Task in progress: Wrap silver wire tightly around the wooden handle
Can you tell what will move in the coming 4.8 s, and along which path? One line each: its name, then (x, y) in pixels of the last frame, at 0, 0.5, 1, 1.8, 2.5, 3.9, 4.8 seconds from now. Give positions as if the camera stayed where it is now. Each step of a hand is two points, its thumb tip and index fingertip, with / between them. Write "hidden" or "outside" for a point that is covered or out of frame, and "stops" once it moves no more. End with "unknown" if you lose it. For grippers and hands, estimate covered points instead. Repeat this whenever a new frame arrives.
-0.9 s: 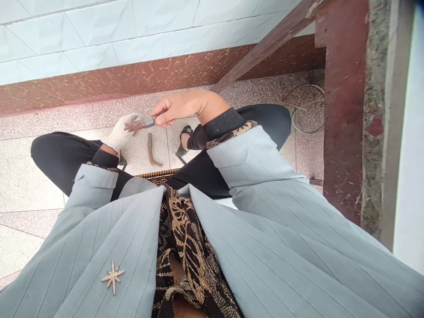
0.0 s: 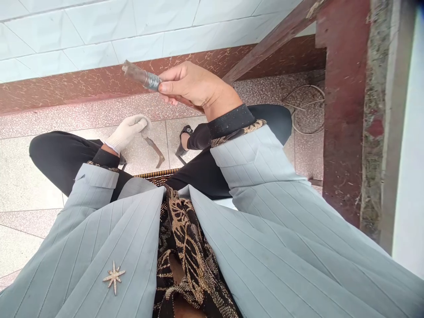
straight wooden handle: (163, 86) (166, 113) (157, 106) (163, 135) (157, 82) (165, 134) (168, 125)
curved wooden stick: (156, 148) (156, 149) (153, 144) (148, 136) (154, 126) stops
silver wire: (152, 82) (152, 117) (146, 106) (155, 138) (148, 72) (158, 138) (160, 128)
right hand: (150, 93)/(163, 100) (161, 120)/(165, 122) (149, 112)/(161, 116) (161, 136)/(168, 137) (148, 77)/(153, 93) (164, 135)/(169, 135) (167, 129)/(170, 128)

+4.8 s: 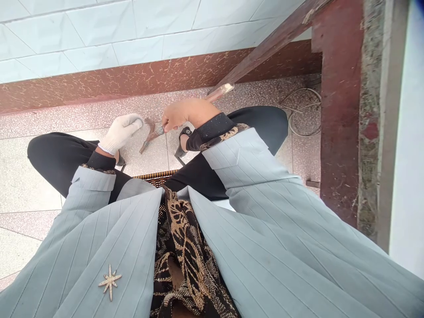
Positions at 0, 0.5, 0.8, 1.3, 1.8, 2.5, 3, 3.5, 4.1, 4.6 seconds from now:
straight wooden handle: (167, 126) (159, 97) (165, 130) (158, 98) (158, 104) (162, 131) (163, 107) (161, 121) (164, 137) (160, 105)
curved wooden stick: (151, 127) (153, 124) (151, 127) (150, 122) (150, 123) (146, 131) (150, 131) (149, 143) (147, 159) (150, 134)
silver wire: (160, 130) (147, 94) (159, 132) (148, 95) (147, 103) (154, 135) (151, 108) (151, 124) (156, 141) (148, 105)
left hand: (140, 123)/(141, 130) (152, 134)/(153, 140) (144, 130)/(144, 135) (152, 133)/(152, 139) (144, 121)/(145, 129) (136, 119)/(139, 124) (151, 132)/(149, 140) (143, 122)/(146, 127) (146, 132)/(147, 136) (143, 120)/(142, 129)
right hand: (166, 130)/(170, 130) (152, 102)/(157, 108) (163, 131)/(171, 132) (151, 103)/(158, 106) (147, 112)/(153, 116) (161, 136)/(164, 138) (157, 114)/(162, 115) (155, 129)/(163, 131) (162, 137)/(167, 137) (150, 111)/(160, 114)

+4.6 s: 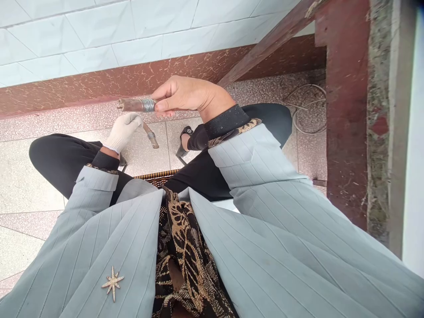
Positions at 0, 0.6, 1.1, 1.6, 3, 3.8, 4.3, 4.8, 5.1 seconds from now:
straight wooden handle: (159, 105) (154, 110) (147, 92) (163, 128) (151, 103) (153, 80) (156, 90) (145, 103) (143, 90)
curved wooden stick: (150, 134) (140, 147) (154, 132) (131, 148) (146, 146) (140, 127) (130, 119) (139, 125) (145, 129)
silver wire: (148, 105) (143, 108) (133, 88) (154, 132) (138, 98) (144, 68) (144, 76) (132, 97) (131, 84)
left hand: (143, 120)/(142, 129) (142, 113)/(137, 123) (147, 123)/(149, 126) (139, 122)/(142, 126) (154, 141)/(157, 132) (138, 116)/(144, 114) (121, 105)/(129, 109) unknown
right hand: (150, 112)/(160, 115) (144, 116)/(152, 120) (137, 95)/(147, 101) (162, 130)/(166, 131) (137, 104)/(139, 111) (140, 76)/(146, 86) (137, 79)/(148, 91) (125, 102)/(140, 109) (124, 88)/(139, 98)

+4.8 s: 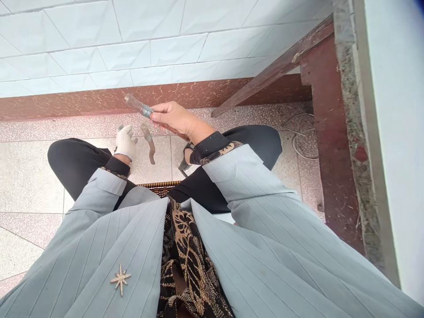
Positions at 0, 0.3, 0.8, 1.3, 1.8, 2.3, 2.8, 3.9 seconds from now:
straight wooden handle: (158, 117) (157, 106) (168, 27) (238, 26) (271, 21) (256, 11) (168, 73) (167, 114)
curved wooden stick: (150, 134) (155, 139) (154, 129) (161, 117) (154, 109) (141, 111) (178, 145) (158, 134)
silver wire: (146, 110) (147, 100) (160, 8) outside outside outside (155, 60) (156, 116)
right hand: (140, 114)/(152, 121) (141, 103)/(153, 112) (152, 10)/(156, 33) outside outside outside (152, 59)/(160, 77) (162, 119)/(173, 123)

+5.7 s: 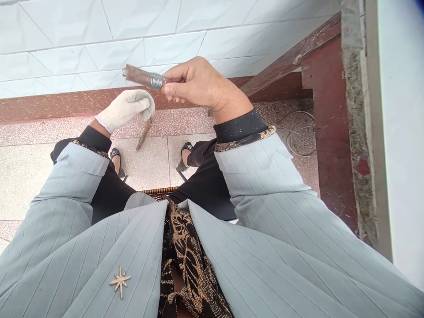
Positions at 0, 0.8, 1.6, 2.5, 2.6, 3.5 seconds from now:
straight wooden handle: (169, 86) (172, 106) (197, 91) (185, 70) (182, 71) (174, 115)
curved wooden stick: (144, 133) (136, 137) (141, 143) (141, 150) stops
silver wire: (156, 81) (160, 107) (170, 85) (171, 62) (170, 65) (162, 120)
left hand: (153, 104)/(152, 112) (157, 108)/(152, 112) (158, 112)/(156, 119) (160, 104)/(156, 109) (156, 105)/(155, 113) (154, 120)/(157, 123)
right hand: (159, 92)/(164, 99) (162, 114)/(164, 117) (174, 94)/(177, 97) (166, 76)/(177, 82) (167, 78)/(174, 83) (169, 123)/(163, 122)

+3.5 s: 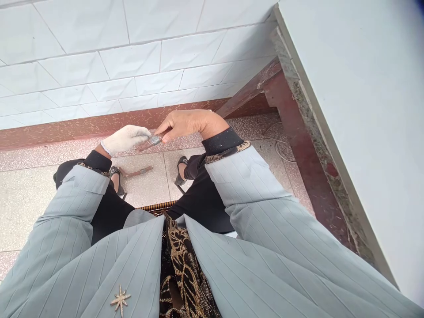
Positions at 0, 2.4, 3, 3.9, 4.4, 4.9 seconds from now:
straight wooden handle: (165, 135) (160, 135) (172, 111) (157, 136) (173, 138) (159, 141)
curved wooden stick: (136, 172) (144, 176) (163, 169) (153, 171) stops
silver wire: (154, 140) (148, 138) (160, 106) (139, 142) (152, 141) (147, 141)
left hand: (147, 140)/(151, 142) (145, 132)/(146, 137) (156, 153)/(156, 157) (130, 128)/(131, 133) (146, 150)/(144, 155) (142, 146)/(142, 151)
right hand: (161, 142)/(156, 141) (155, 143)/(148, 144) (165, 112)/(165, 114) (148, 144)/(145, 143) (159, 145)/(161, 146) (152, 146)/(152, 146)

